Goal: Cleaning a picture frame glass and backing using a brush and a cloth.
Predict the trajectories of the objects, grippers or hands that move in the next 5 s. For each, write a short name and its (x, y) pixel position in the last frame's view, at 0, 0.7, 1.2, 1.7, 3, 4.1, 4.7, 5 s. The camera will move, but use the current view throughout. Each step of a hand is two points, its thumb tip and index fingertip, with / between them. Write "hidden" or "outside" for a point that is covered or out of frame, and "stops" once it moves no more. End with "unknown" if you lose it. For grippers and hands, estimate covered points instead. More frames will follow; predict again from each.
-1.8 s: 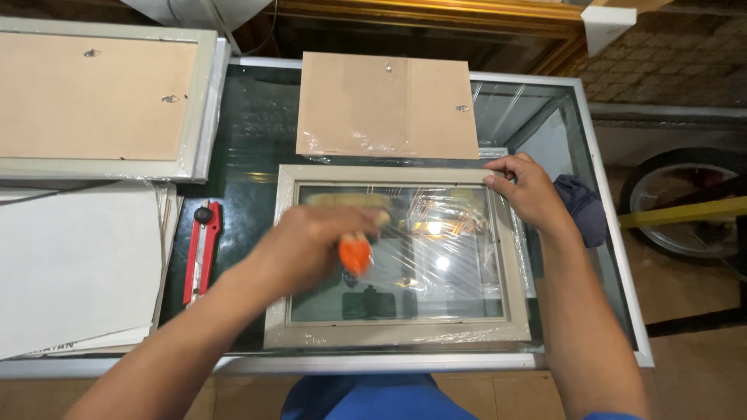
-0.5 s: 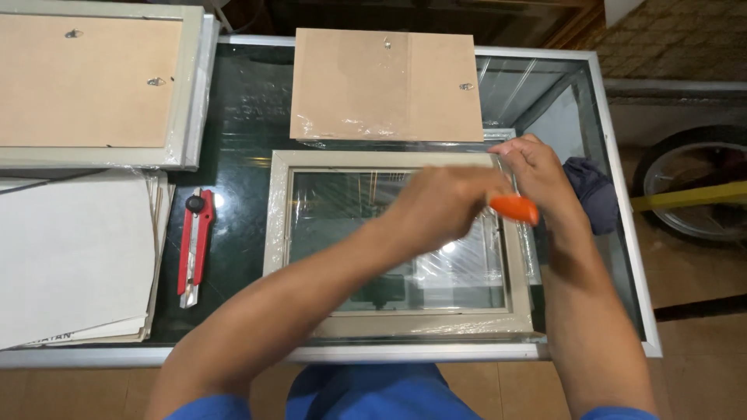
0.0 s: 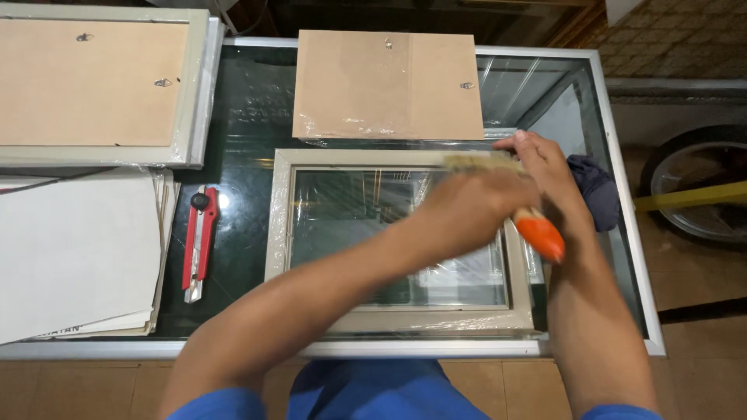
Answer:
wide paintbrush with orange-tipped handle: (511, 201) (450, 253) (250, 229) (417, 202) (225, 168) (390, 233) (416, 176) (440, 211)
left hand: (508, 195)/(534, 202) (464, 266)/(464, 247) (283, 239)/(275, 222) (432, 200)/(426, 193) (239, 179)/(235, 162) (389, 257)/(394, 234) (427, 178)/(431, 173) (443, 231)/(447, 228)
right hand: (519, 137)/(495, 146) (492, 166)/(494, 150) stops

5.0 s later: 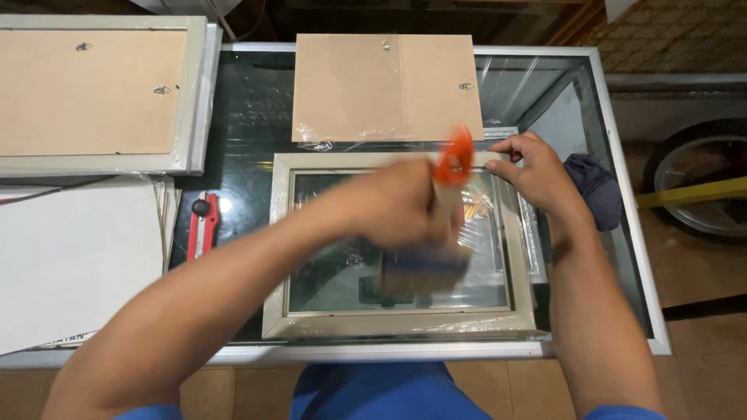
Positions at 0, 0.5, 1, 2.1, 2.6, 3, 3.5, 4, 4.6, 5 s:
wide paintbrush with orange-tipped handle: (439, 218) (472, 227) (504, 217) (410, 169) (534, 183) (332, 191) (576, 194) (433, 191) (349, 260) (556, 256)
left hand: (442, 239)/(446, 235) (474, 242)/(480, 235) (517, 240)/(501, 207) (283, 156)/(280, 154) (274, 152)/(273, 158) (290, 151)/(279, 156) (289, 150)/(278, 157) (289, 156)/(278, 156) (286, 150)/(276, 158) (284, 150)/(277, 159)
right hand: (491, 167)/(492, 154) (501, 169)/(493, 154) (494, 169)/(505, 155) (385, 193)/(386, 142) (506, 196)/(514, 150) (300, 202)/(299, 156) (536, 193)/(544, 156) (406, 195)/(403, 161) (328, 267)/(320, 224) (520, 247)/(536, 208)

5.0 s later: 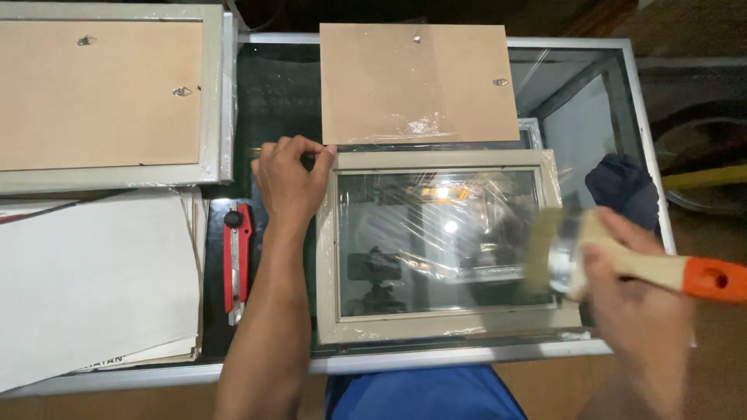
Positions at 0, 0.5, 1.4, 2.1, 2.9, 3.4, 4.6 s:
wide paintbrush with orange-tipped handle: (630, 262) (608, 258) (412, 212) (470, 297) (626, 313) (456, 173) (429, 284)
left hand: (330, 150)/(321, 159) (329, 151)/(320, 161) (346, 156)/(326, 157) (360, 170)/(324, 157) (358, 168)/(324, 156) (334, 155)/(322, 155) (330, 150)/(322, 158)
right hand: (592, 253)/(608, 215) (585, 263)/(578, 236) (404, 220)/(384, 196) (467, 304)/(432, 282) (602, 334)/(574, 293) (434, 175)/(433, 150) (404, 287)/(397, 253)

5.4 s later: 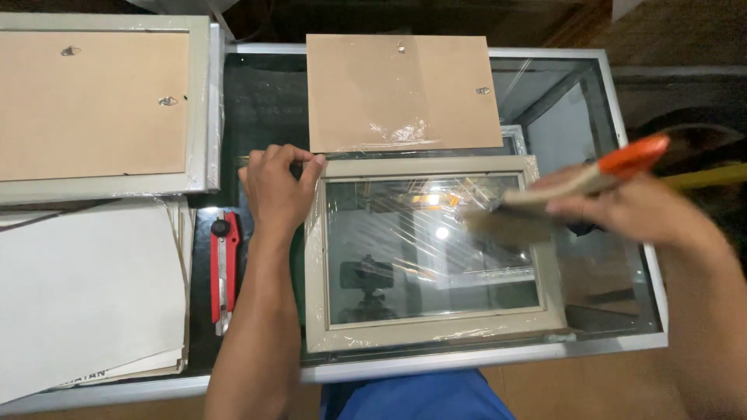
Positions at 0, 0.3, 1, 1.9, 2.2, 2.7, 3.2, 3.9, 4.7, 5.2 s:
wide paintbrush with orange-tipped handle: (560, 192) (533, 259) (454, 208) (392, 303) (368, 174) (412, 332) (616, 284) (580, 184) (562, 92) (570, 92)
left hand: (320, 159)/(312, 165) (318, 160)/(309, 167) (323, 164)/(312, 166) (307, 156)/(308, 153) (303, 157)/(304, 150) (302, 154)/(302, 155) (305, 155)/(305, 159) (321, 161)/(308, 169) stops
right hand: (558, 209)/(538, 190) (533, 292)/(501, 275) (456, 218)/(460, 214) (407, 331)/(385, 315) (367, 182)/(348, 162) (385, 331)/(364, 319) (556, 313)/(549, 281) (558, 188)/(556, 164) (561, 70)/(584, 74) (561, 100)/(598, 80)

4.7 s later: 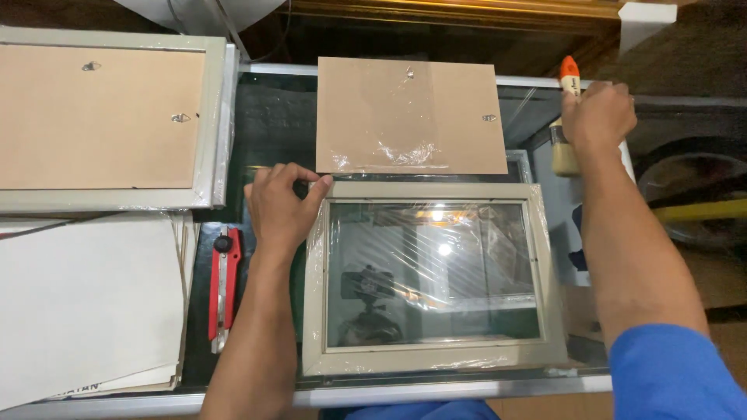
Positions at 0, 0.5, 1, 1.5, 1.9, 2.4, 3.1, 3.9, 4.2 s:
dark navy cloth: (579, 239) (579, 239) (582, 227) (447, 226) (344, 239) (421, 230) (478, 246) (485, 255) (324, 231)
right hand: (568, 94)/(591, 98) (568, 124)/(605, 105) (573, 240)/(605, 217) (455, 235)/(469, 208) (351, 246)/(351, 216) (429, 241)/(437, 202) (480, 251)/(493, 224) (481, 267)/(487, 237) (341, 256)/(331, 232)

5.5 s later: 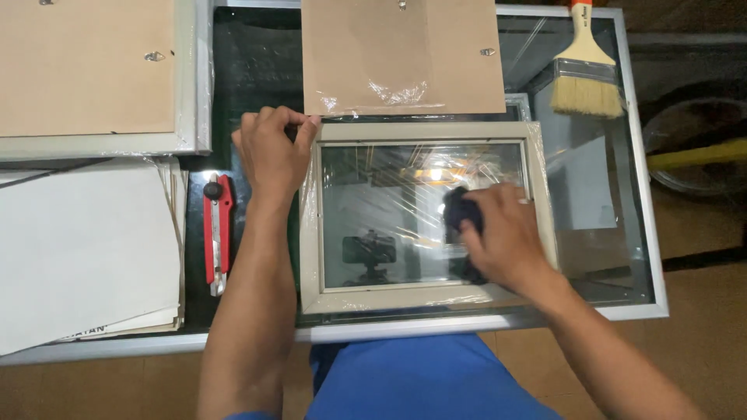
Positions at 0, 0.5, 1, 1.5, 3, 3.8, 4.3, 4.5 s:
dark navy cloth: (462, 217) (328, 199) (481, 172) (398, 177) (326, 180) (492, 260) (356, 206) (418, 177)
right hand: (464, 226)/(467, 197) (330, 205)/(329, 180) (474, 182)/(490, 152) (401, 186)/(401, 157) (326, 180)/(329, 164) (506, 262)/(478, 246) (358, 206)/(354, 184) (423, 176)/(424, 155)

